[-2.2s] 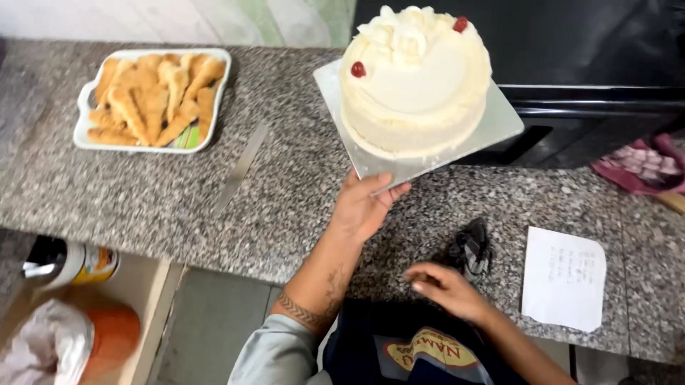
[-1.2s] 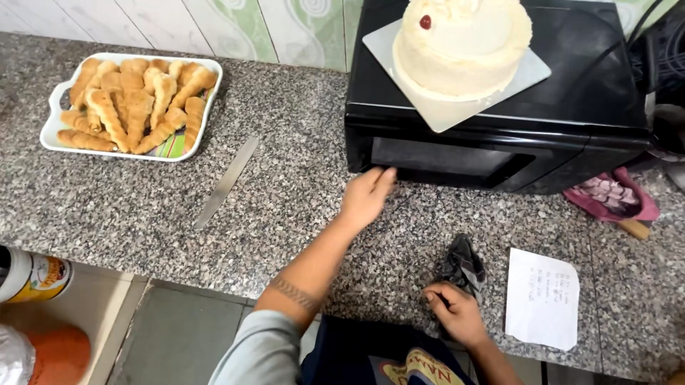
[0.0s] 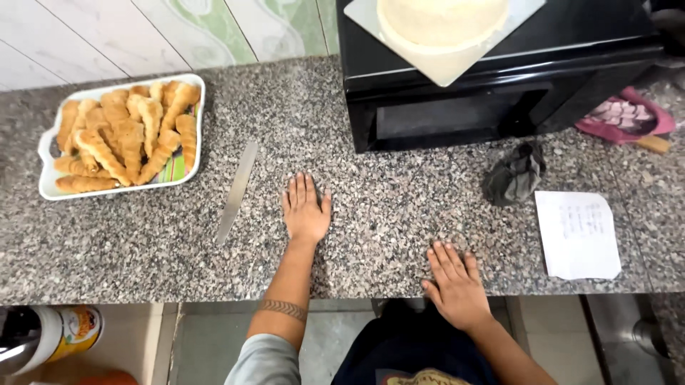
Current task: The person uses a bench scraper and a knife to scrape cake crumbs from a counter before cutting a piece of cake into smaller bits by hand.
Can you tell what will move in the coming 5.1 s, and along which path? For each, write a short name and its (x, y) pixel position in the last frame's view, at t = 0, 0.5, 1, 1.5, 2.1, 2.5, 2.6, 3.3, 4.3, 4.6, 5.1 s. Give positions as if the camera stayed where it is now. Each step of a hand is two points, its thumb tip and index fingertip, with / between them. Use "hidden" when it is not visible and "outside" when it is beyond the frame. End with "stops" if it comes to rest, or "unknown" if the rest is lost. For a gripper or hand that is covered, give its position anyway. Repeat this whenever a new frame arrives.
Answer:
left hand: (326, 193)/(305, 176) (361, 235)/(341, 210) outside outside outside outside outside outside outside outside outside
right hand: (425, 283)/(432, 251) (432, 330)/(429, 305) unknown

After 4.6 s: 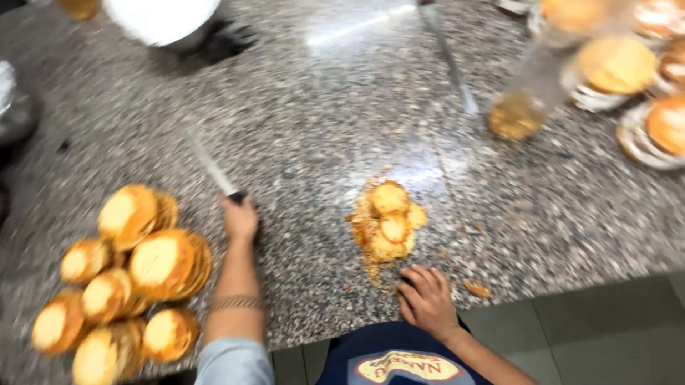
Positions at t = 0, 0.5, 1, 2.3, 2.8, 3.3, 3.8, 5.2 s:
long black-handled knife: (217, 174) (253, 146) (354, 136) (287, 97) (351, 97) (370, 178) (328, 105) (372, 124)
left hand: (247, 198)/(215, 192) (272, 193)/(258, 184) (332, 195)/(328, 170) (287, 140)/(278, 127) (329, 142)/(328, 125) (309, 190)/(328, 178) (286, 146)/(293, 126) (321, 153)/(331, 142)
right hand: (400, 295)/(400, 284) (405, 297)/(406, 288) (411, 297)/(411, 287) (397, 292)/(400, 283) (392, 295)/(396, 288) (386, 301)/(391, 293) (369, 306)/(381, 287) (374, 300)/(385, 281)

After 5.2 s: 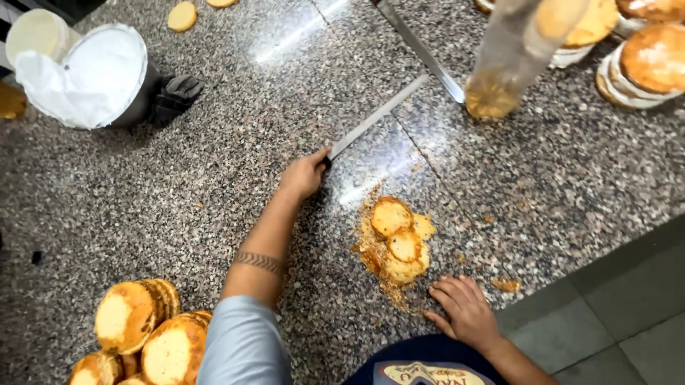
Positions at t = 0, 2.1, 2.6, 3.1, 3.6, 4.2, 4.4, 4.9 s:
long black-handled knife: (370, 121) outside outside outside outside outside outside outside
left hand: (323, 166)/(330, 151) outside outside outside outside outside outside outside

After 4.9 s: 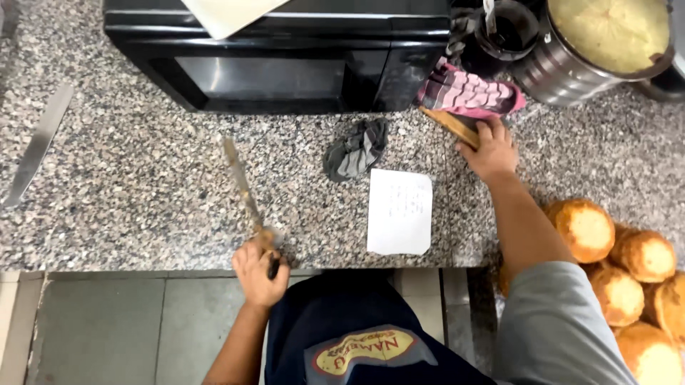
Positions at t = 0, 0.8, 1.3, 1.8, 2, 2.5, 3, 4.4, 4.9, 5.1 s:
long black-handled knife: (248, 203) (295, 236) (272, 250) outside outside outside outside outside outside outside
wooden-handled bench scraper: (454, 125) (640, 314) outside outside outside outside outside outside outside outside
left hand: (284, 261)/(276, 257) (297, 264)/(296, 255) (314, 303)/(315, 305) outside outside outside outside outside outside outside
right hand: (457, 149)/(479, 124) (602, 359)/(614, 356) outside outside outside outside outside outside outside outside

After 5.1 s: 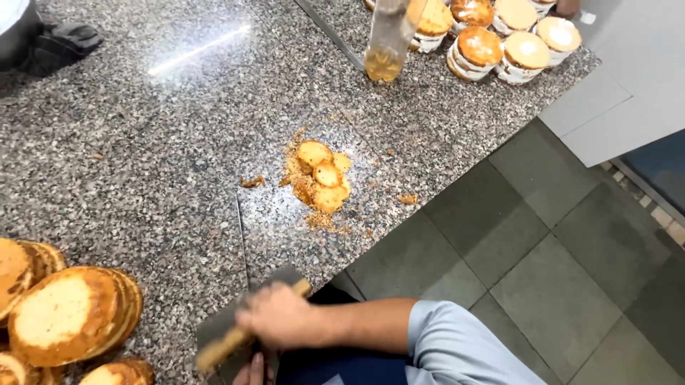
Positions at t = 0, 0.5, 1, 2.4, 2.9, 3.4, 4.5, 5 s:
long black-handled knife: (245, 257) (247, 263) (250, 267) (237, 291) (232, 287) (231, 266) (226, 262) (235, 291)
wooden-handled bench scraper: (244, 321) (233, 318) (224, 286) (239, 193) (226, 242) (222, 312) (221, 300) (220, 237)
left hand: (261, 345)/(266, 349) (253, 344)/(262, 349) (266, 344)/(248, 350) (242, 359)/(235, 361) (239, 364)/(227, 356) (242, 361)/(229, 353) (246, 371)/(231, 357) (246, 378)/(232, 359)
right hand: (258, 324)/(249, 314) (250, 314)/(246, 308) (249, 279)/(250, 282) (258, 202)/(242, 189) (240, 241)/(228, 235) (244, 298)/(226, 298) (236, 285)/(222, 286) (236, 235)/(223, 231)

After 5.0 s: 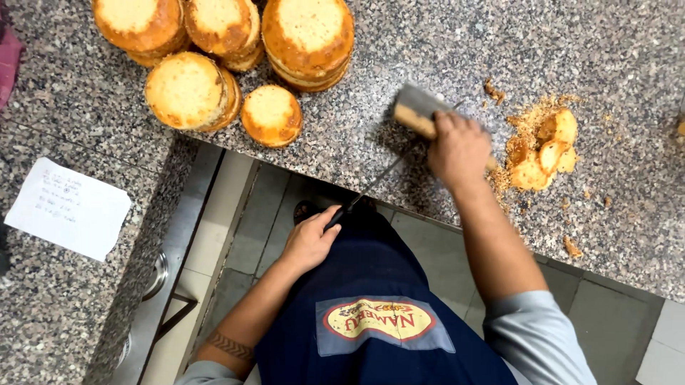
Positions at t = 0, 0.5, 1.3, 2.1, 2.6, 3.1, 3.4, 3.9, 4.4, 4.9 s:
long black-handled knife: (394, 166) (393, 166) (395, 163) (417, 143) (429, 143) (406, 167) (423, 147) (430, 140) (431, 137) (390, 170)
wooden-handled bench scraper: (430, 118) (431, 116) (417, 131) (398, 169) (405, 166) (431, 137) (397, 162) (407, 154) (410, 150) (426, 141)
left hand: (338, 226)/(340, 204) (339, 227)/(342, 206) (344, 228)/(350, 215) (339, 226)/(341, 206) (339, 225)/(341, 202) (341, 226)/(342, 202) (342, 226)/(343, 204) (342, 226)/(343, 204) (344, 228)/(348, 211) (339, 231)/(345, 218)
right hand: (444, 131)/(437, 116) (439, 127)/(433, 113) (427, 143)/(420, 128) (410, 177)/(400, 157) (418, 171)/(408, 156) (445, 148)/(439, 136) (417, 172)/(412, 153) (429, 162)/(423, 147) (428, 158)/(421, 143) (428, 158)/(426, 133)

